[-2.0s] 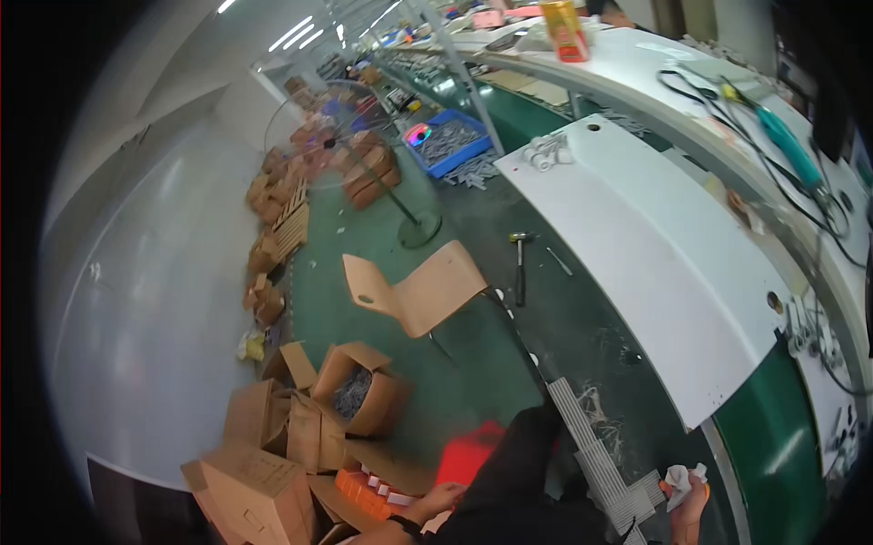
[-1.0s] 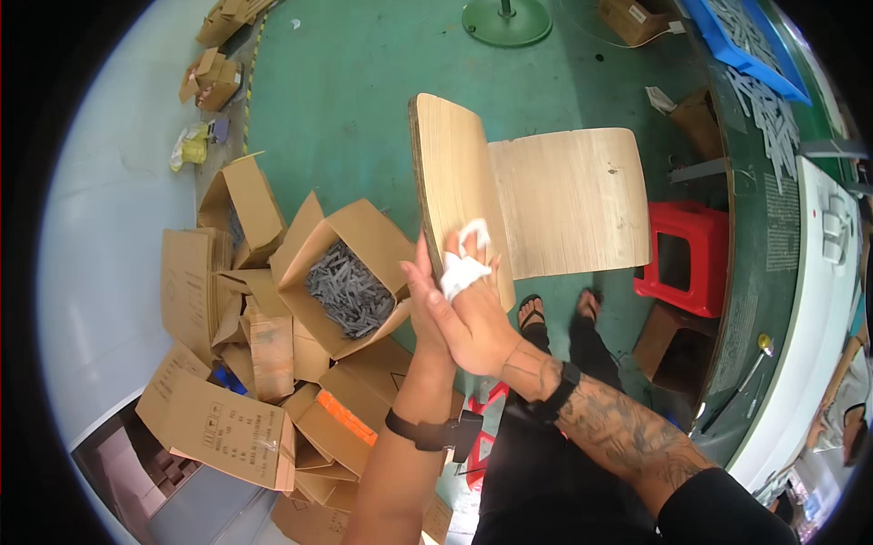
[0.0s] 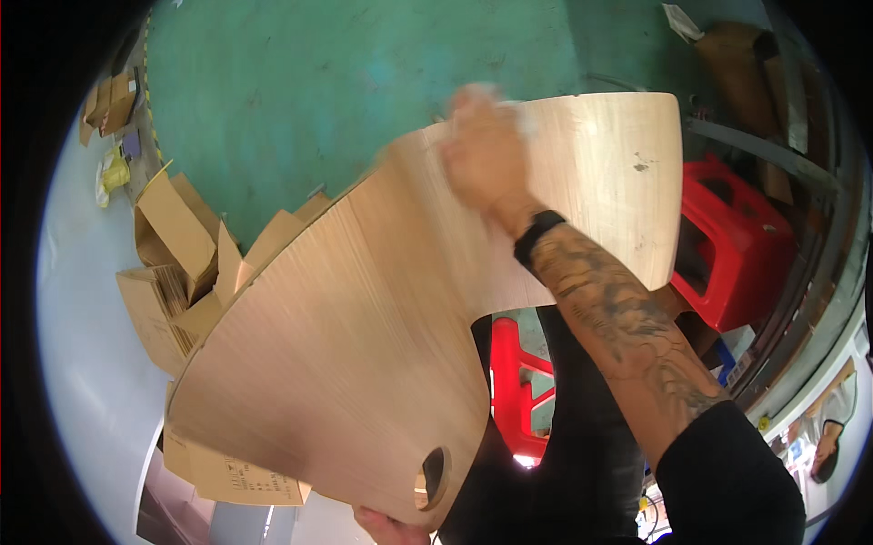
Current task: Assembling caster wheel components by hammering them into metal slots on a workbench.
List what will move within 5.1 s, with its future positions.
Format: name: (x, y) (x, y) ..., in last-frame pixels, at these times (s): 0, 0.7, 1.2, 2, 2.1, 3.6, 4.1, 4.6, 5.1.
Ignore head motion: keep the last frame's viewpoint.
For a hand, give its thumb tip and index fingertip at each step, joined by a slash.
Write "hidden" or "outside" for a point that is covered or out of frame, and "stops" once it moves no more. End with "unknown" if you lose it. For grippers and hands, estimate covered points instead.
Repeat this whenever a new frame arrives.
wooden chair: (430, 259) (461, 242) (429, 246) (445, 242) (437, 246) (423, 241) (434, 226) (440, 234) (420, 238)
crumpled white tissue: (502, 112) (591, 246) (637, 154) (579, 248) (602, 233) (538, 243) (460, 269) (265, 343) (463, 327)
left hand: (353, 509)/(359, 465) (374, 490)/(346, 462) (394, 493)/(355, 472) (408, 501)/(376, 476) (404, 506)/(371, 480) (374, 512)/(340, 477) (326, 497)/(343, 448) (368, 486)/(383, 439) (339, 484)/(342, 434)
right hand: (469, 126)/(483, 93) (551, 291)/(552, 237) (574, 199)/(606, 151) (539, 275)/(540, 228) (567, 250)/(581, 205) (526, 271)/(505, 246) (452, 299)/(440, 276) (278, 387)/(272, 247) (461, 322)/(437, 323)

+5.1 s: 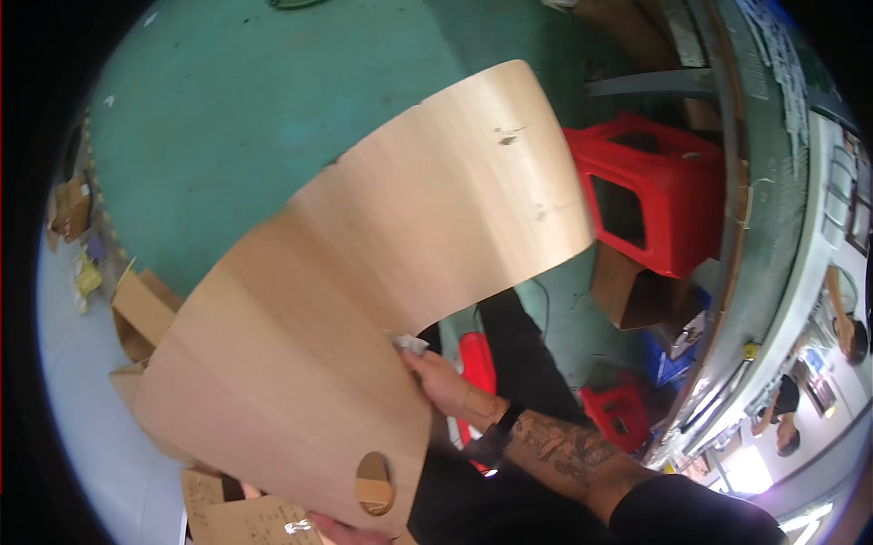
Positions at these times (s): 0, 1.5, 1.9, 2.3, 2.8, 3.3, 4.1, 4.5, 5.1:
crumpled white tissue: (411, 345) (349, 100) (384, 100) (414, 101) (516, 180) (560, 157) (347, 167) (483, 232) (532, 66)
left hand: (320, 506)/(318, 462) (375, 520)/(338, 501) (384, 498)/(354, 476) (370, 496)/(343, 476) (359, 502)/(335, 482) (344, 503)/(320, 480) (352, 519)/(335, 489) (384, 501)/(349, 485) (345, 502)/(323, 482)
right hand: (405, 340)/(387, 347) (352, 150)/(346, 121) (372, 92)/(390, 110) (425, 111)/(405, 108) (546, 168)/(542, 140) (519, 203)/(537, 162) (369, 213)/(341, 190) (488, 266)/(474, 229) (494, 118)/(523, 83)

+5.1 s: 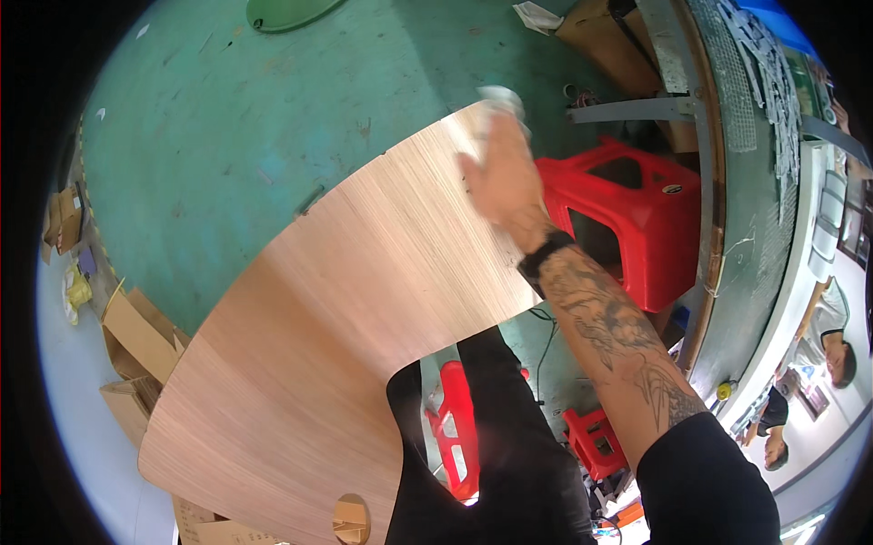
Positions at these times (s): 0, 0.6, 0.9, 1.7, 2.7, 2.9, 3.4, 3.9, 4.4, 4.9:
wooden chair: (327, 313) (328, 320) (329, 314) (384, 287) (329, 339) (319, 340) (337, 341) (312, 327) (326, 309) (329, 313)
crumpled white tissue: (499, 105) (573, 267) (358, 502) (190, 544) (355, 520) (345, 443) (367, 387) (285, 449) (229, 393) outside
left hand: (326, 534)/(306, 514) (294, 542)/(298, 496) (309, 515)/(338, 470) (342, 486)/(344, 436) (279, 522)/(290, 467) (261, 528)/(263, 476) outside/(261, 491) outside/(296, 493) (338, 520)/(308, 488) (302, 483)/(292, 442)
right hand: (459, 163)/(490, 124) (565, 276)/(569, 272) (394, 499)/(382, 494) (238, 453)/(260, 454) (356, 480)/(376, 480) (339, 393)/(351, 398) (354, 365)/(361, 371) (306, 459)/(297, 449) (280, 339)/(280, 328) (340, 372)/(309, 360)

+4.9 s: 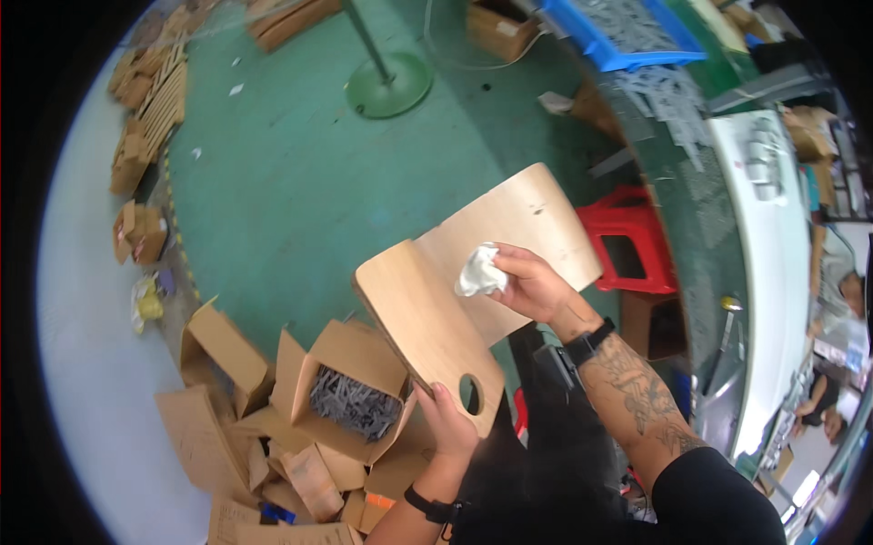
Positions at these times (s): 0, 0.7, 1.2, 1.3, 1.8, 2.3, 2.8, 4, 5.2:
wooden chair: (457, 286) (541, 247) (541, 247) (541, 247) (541, 247) (541, 247) (485, 279) (453, 312) (485, 311)
crumpled white tissue: (480, 272) hidden (791, 483) (807, 498) (807, 498) hidden hidden hidden hidden
left hand: (433, 386)/(423, 366) (482, 273)/(451, 257) (579, 210)/(547, 180) (565, 210)/(535, 179) (583, 353)/(561, 346) (604, 453)/(579, 475) (589, 352)/(579, 356) (423, 398)/(385, 376) (545, 433)/(525, 441)
right hand: (499, 253)/(480, 252) (830, 413)/(834, 392) (752, 496)/(752, 467) (765, 499)/(779, 461) (730, 393)/(734, 403) (701, 414)/(719, 419) (703, 416)/(718, 420) (720, 357)/(746, 332) (638, 472)/(627, 476)

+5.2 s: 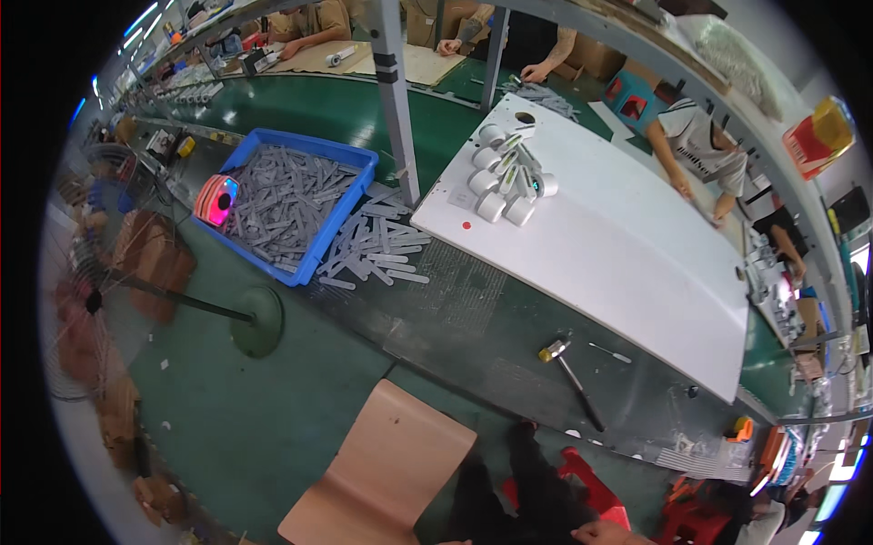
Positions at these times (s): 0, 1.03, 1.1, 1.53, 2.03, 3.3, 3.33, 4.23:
wooden chair: (371, 488) (410, 439) (410, 439) (410, 439) hidden hidden hidden hidden
left hand: (467, 541)/outside (374, 301)/(363, 299) (374, 302)/(364, 300) (369, 309)/(360, 306) (349, 305)/(340, 305) (352, 416)/(349, 414) (351, 416)/(349, 415) (337, 412)/(334, 407)
right hand: (574, 527)/(575, 529) (588, 435)/(597, 428) (586, 435)/(598, 428) (579, 438)/(597, 431) (582, 435)/(601, 431) (522, 479)/(521, 484) (522, 477)/(522, 482) (487, 439)/(487, 443)

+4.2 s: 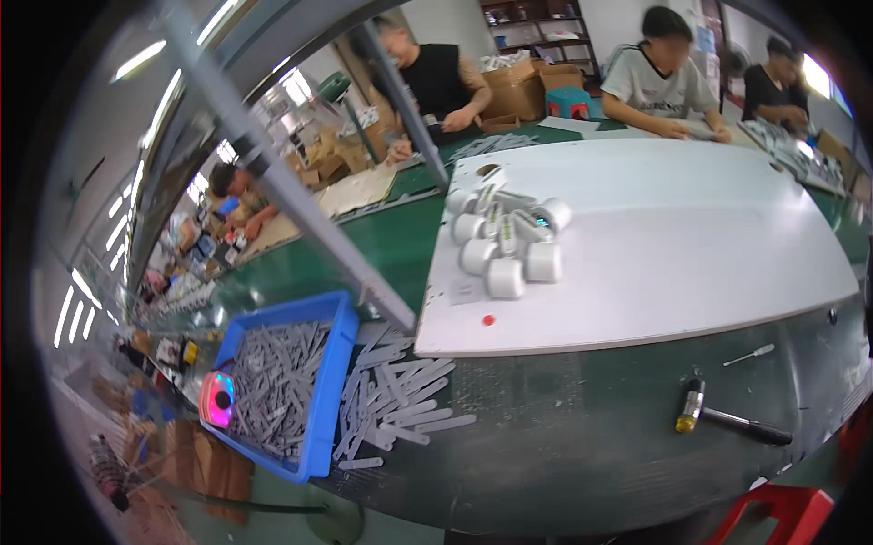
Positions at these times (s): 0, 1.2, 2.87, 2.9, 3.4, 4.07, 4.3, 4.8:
left hand: outside outside outside outside outside outside (427, 498)/(435, 506) (441, 484)/(446, 479)
right hand: (641, 536)/(644, 538) (626, 517)/(631, 509) outside outside (618, 540)/(631, 533) (618, 529)/(631, 525) (631, 519)/(641, 517) (705, 482)/(702, 487)

